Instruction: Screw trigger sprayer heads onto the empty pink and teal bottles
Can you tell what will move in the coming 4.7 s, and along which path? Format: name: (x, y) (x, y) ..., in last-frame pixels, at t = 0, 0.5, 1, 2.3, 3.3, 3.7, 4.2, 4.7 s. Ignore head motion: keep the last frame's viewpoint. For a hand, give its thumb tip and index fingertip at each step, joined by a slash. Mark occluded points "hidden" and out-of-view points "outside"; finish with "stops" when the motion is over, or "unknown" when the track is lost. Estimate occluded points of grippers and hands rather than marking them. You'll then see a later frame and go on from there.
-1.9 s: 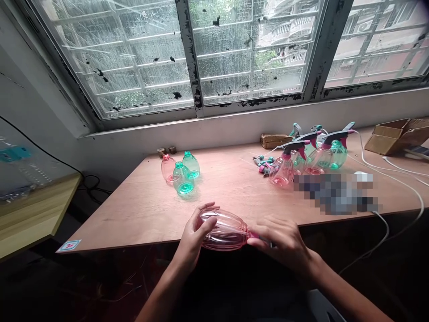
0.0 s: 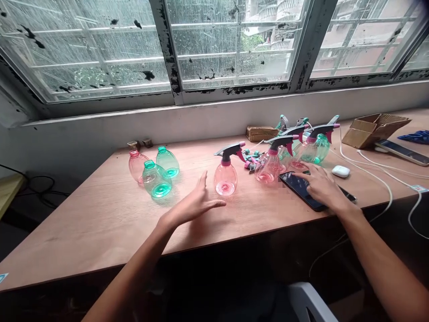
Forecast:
pink plastic bottle: (225, 179) (225, 179) (225, 179) (225, 179) (225, 179) (221, 174) (214, 159) (214, 159)
pink and grey sprayer head: (231, 151) (231, 151) (231, 151) (231, 151) (231, 151) (226, 146) (215, 134) (215, 134)
teal plastic bottle: (156, 181) (156, 181) (156, 181) (156, 181) (179, 213) (180, 213) (183, 210) (184, 211)
left hand: (223, 205)/(211, 171) (201, 221)/(199, 194) (202, 219)/(199, 195) (168, 193)/(138, 169) (187, 221)/(169, 199) (187, 221)/(170, 198) (186, 221)/(170, 197) (188, 224)/(175, 199)
right hand: (310, 184)/(292, 175) (337, 188)/(317, 185) (331, 195)/(311, 192) unknown

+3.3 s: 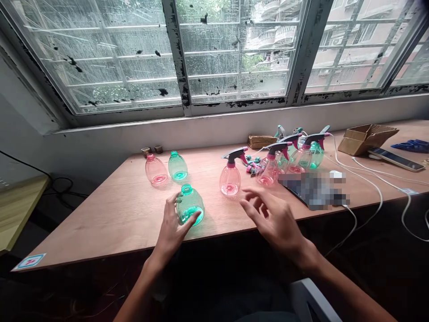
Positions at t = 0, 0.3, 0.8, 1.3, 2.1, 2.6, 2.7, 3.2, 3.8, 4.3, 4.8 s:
pink plastic bottle: (230, 181) (226, 176) (220, 163) stops
pink and grey sprayer head: (235, 156) (230, 150) (221, 141) stops
teal plastic bottle: (190, 207) (190, 206) (192, 205) (193, 206) (193, 207) (193, 207) (192, 207) (194, 207) (191, 203) (194, 197) (179, 202)
teal and grey sprayer head: hidden hidden hidden hidden hidden hidden (250, 163) (246, 143) (243, 173) (249, 183) (250, 185)
left hand: (197, 212)/(182, 193) (197, 211)/(183, 192) (196, 213)/(183, 192) (197, 215)/(187, 194) (197, 215)/(187, 195) (198, 215)/(187, 195) (197, 214)/(187, 195) (203, 221)/(185, 192) (200, 217)/(185, 193) (196, 209)/(181, 189) (161, 196)/(173, 194)
right hand: (245, 211)/(241, 198) (219, 181)/(236, 170) (228, 161)/(233, 159) unknown

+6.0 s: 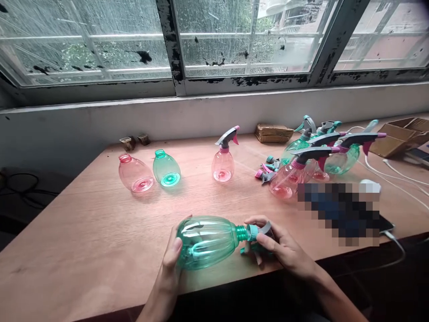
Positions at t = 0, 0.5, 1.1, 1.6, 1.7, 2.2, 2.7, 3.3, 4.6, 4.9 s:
teal plastic bottle: (208, 242) (219, 244) (220, 239) (223, 244) (221, 243) (222, 248) stops
teal and grey sprayer head: (260, 236) (273, 238) (273, 237) (275, 240) stops
left hand: (175, 232)/(187, 217) (202, 253)/(194, 214) (220, 269)/(192, 213) (222, 273)/(187, 213) (224, 276)/(190, 214) (226, 279)/(194, 215) (226, 277)/(193, 216) (220, 280)/(195, 219) (223, 280)/(200, 219) (223, 283)/(196, 218)
right hand: (256, 238)/(246, 225) (254, 249)/(253, 237) (254, 248)/(251, 232) (255, 252)/(251, 234) (255, 251)/(251, 234) (255, 252)/(251, 234) (255, 249)/(251, 232) (256, 253)/(251, 235) (256, 252)/(254, 234) (256, 253)/(254, 234)

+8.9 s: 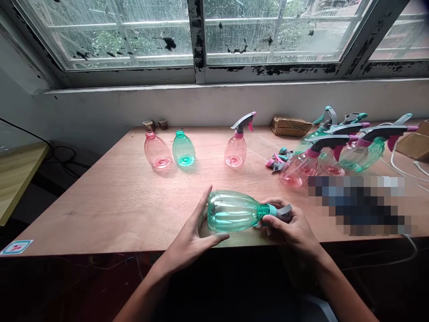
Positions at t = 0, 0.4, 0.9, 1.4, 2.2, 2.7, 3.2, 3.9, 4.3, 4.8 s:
teal plastic bottle: (234, 211) (233, 212) (232, 212) (233, 214) (233, 217) (235, 215) (236, 215) (235, 215) (237, 216) (235, 226)
teal and grey sprayer head: (282, 212) (280, 212) (279, 213) (279, 213) (281, 212) (282, 212) (282, 211) (282, 212) (285, 212) (290, 221)
left hand: (228, 235)/(210, 187) (227, 233)/(211, 187) (229, 236)/(211, 187) (228, 236)/(207, 187) (227, 240)/(213, 189) (227, 238)/(214, 189) (226, 241)/(212, 190) (229, 241)/(216, 192) (227, 243)/(207, 188) (213, 258)/(198, 196)
right hand: (262, 217)/(262, 207) (261, 217)/(261, 206) (260, 219)/(260, 208) (262, 219)/(260, 207) (263, 218)/(260, 207) (264, 217)/(262, 207) (265, 214)/(263, 205) (264, 216)/(263, 206) (266, 216)/(265, 206) (269, 226)/(266, 215)

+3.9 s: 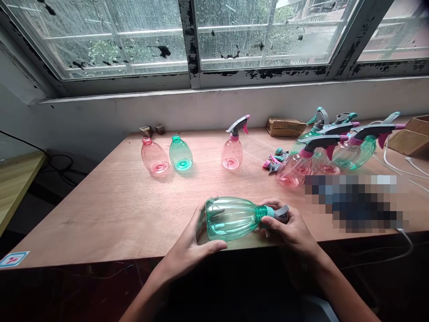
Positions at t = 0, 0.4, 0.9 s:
teal plastic bottle: (232, 218) (233, 219) (232, 229)
teal and grey sprayer head: (278, 213) (281, 213) (286, 222)
left hand: (227, 245)/(213, 196) (225, 246)/(204, 193) (211, 263)/(195, 201)
right hand: (261, 218)/(260, 207) (263, 218)/(262, 208) (265, 228)/(263, 217)

